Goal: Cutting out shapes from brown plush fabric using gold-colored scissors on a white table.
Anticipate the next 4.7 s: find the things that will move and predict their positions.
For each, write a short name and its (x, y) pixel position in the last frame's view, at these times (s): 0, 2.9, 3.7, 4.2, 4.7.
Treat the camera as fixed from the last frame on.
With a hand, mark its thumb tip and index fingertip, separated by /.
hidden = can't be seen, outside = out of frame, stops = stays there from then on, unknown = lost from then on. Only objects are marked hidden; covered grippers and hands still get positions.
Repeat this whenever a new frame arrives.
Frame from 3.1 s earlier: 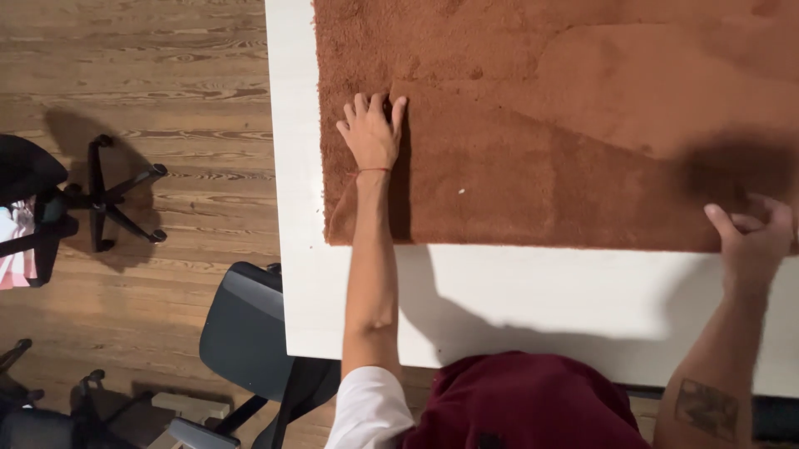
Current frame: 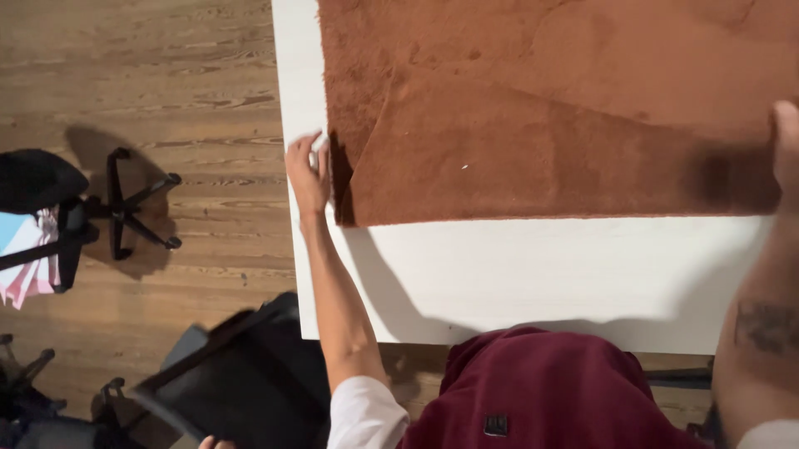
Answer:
left hand: (324, 146)/(320, 134) (336, 211)/(325, 198) (360, 211)/(366, 193) (353, 224)/(363, 202) (481, 207)/(467, 169)
right hand: (770, 102)/(769, 89) (723, 201)/(731, 183) (642, 192)/(633, 191) (642, 198)/(633, 191) (516, 220)/(526, 177)

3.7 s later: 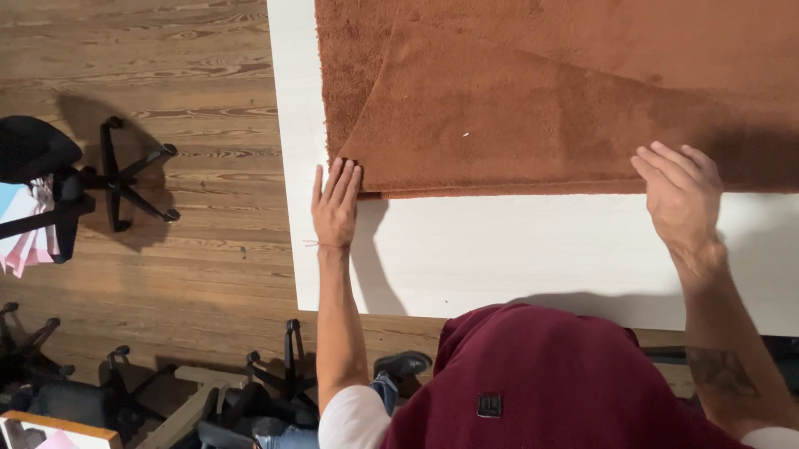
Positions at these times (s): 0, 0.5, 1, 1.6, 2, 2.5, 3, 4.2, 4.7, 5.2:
left hand: (352, 185)/(357, 167) (345, 198)/(355, 176) (476, 181)/(462, 141) (411, 169)/(383, 129) (471, 73)/(441, 30) (467, 69)/(431, 25) (408, 165)/(366, 135) (643, 199)/(637, 153) (741, 174)/(744, 130) (739, 151)/(737, 110)
right hand: (642, 167)/(633, 166) (641, 174)/(632, 166) (511, 195)/(522, 151) (552, 177)/(575, 129) (491, 138)/(518, 78) (491, 139)/(515, 82) (590, 159)/(637, 107) outside unknown

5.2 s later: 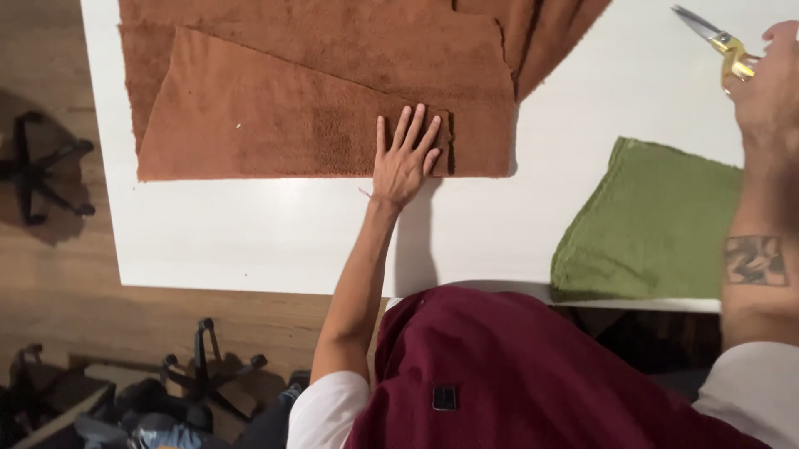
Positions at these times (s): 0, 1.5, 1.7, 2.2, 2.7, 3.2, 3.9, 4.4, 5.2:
gold-handled scissors: (727, 45) (441, 206) (441, 204) (442, 196) (441, 191) (441, 183) (441, 167) (445, 157) (443, 141)
left hand: (440, 151)/(437, 118) (427, 175)/(428, 160) (430, 175)/(430, 163) (429, 176)/(428, 167) (428, 177)/(427, 166) (428, 179)/(428, 168) stops
right hand: (726, 90)/(766, 51) (435, 221)/(442, 251) (435, 217)/(442, 242) (436, 209)/(438, 232) (433, 203)/(436, 224) (435, 190)/(434, 214) (434, 176)/(439, 203) (438, 163)/(439, 190) (436, 148)/(444, 178)

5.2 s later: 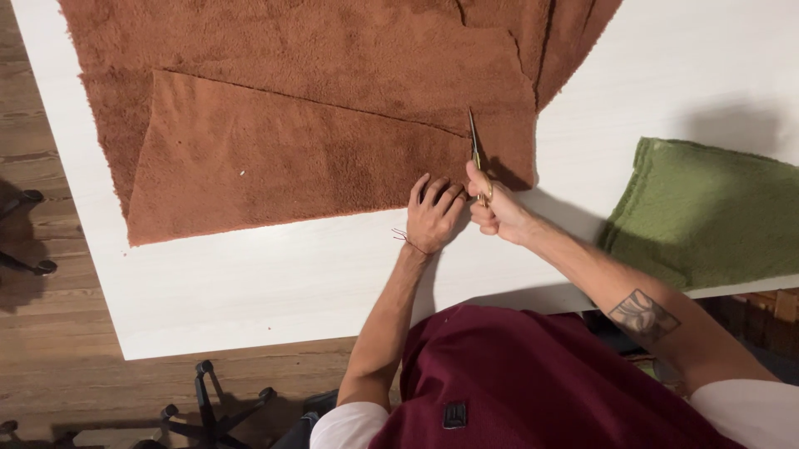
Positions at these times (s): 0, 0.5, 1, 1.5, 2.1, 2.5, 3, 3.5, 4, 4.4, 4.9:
gold-handled scissors: (477, 158) (476, 155) (490, 146) (501, 126) (492, 122) (484, 118) (476, 116) (455, 115) (445, 113) (434, 113) (417, 109)
left hand: (460, 204)/(462, 193) (460, 202)/(462, 193) (477, 190)/(454, 158) (452, 139)/(384, 126) (454, 136)/(383, 123) (454, 135)/(380, 124) (454, 137)/(377, 128) (453, 138)/(376, 129) (453, 139)/(375, 129) (453, 140)/(375, 129) (446, 139)/(370, 127)
right hand: (472, 167)/(480, 196) (469, 162)/(477, 190) (497, 148)/(512, 174) (516, 137)/(541, 135) (509, 133)/(535, 128) (505, 131)/(531, 125) (490, 126)/(515, 125) (473, 125)/(499, 126) (460, 124)/(485, 126) (444, 122)/(468, 126) (428, 119)/(453, 122)

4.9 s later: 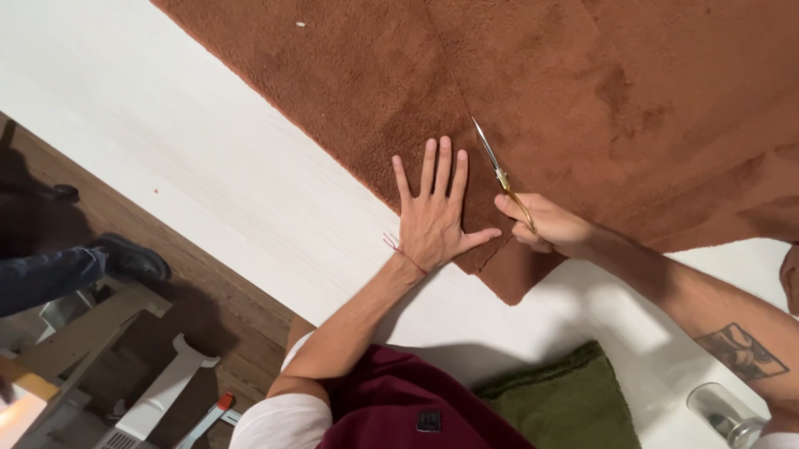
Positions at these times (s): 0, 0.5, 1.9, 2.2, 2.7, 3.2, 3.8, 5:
gold-handled scissors: (502, 177) (497, 171) (474, 125) (466, 108) (462, 93) (456, 79) (439, 35) outside
left hand: (502, 233)/(457, 151) (391, 99)/(335, 34) (356, 31)/outside (355, 30)/outside (352, 34)/outside (351, 34)/outside (350, 36)/outside outside
right hand: (503, 196)/(514, 219) (494, 189)/(509, 210) (473, 153)/(494, 169) (463, 135)/(484, 155) (456, 119)/(478, 137) (451, 103)/(473, 122) (436, 64)/(461, 88) (421, 9)/(422, 18)

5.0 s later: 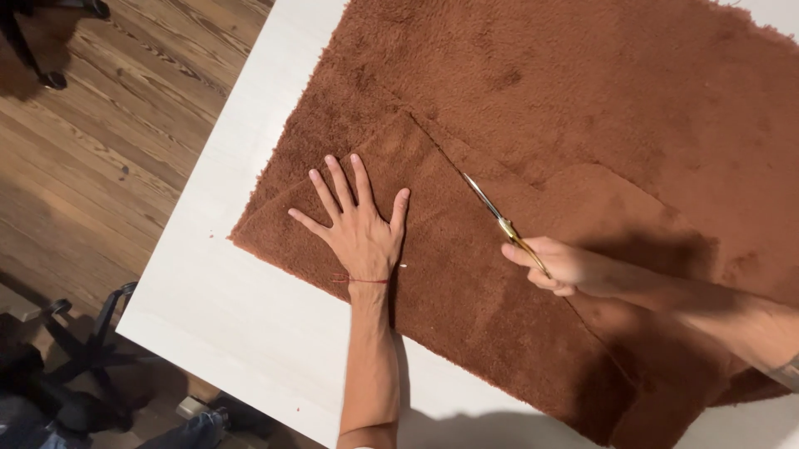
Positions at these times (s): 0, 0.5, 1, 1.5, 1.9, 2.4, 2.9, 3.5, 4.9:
gold-handled scissors: (507, 227) (495, 210) (487, 206) (476, 191) (464, 178) (459, 170) (452, 160) (454, 163) (431, 135)
left hand: (404, 188)/(353, 154) (452, 189)/(405, 138) (455, 193)/(400, 140) (454, 191)/(397, 139) (451, 191)/(395, 139) stops
right hand: (512, 240)/(511, 240) (496, 231)/(511, 243) (492, 236)/(514, 250) (482, 220)/(503, 235) (469, 208)/(491, 228) (465, 196)/(491, 217) (465, 190)/(488, 209) (449, 176)/(473, 197) (431, 161)/(453, 177)

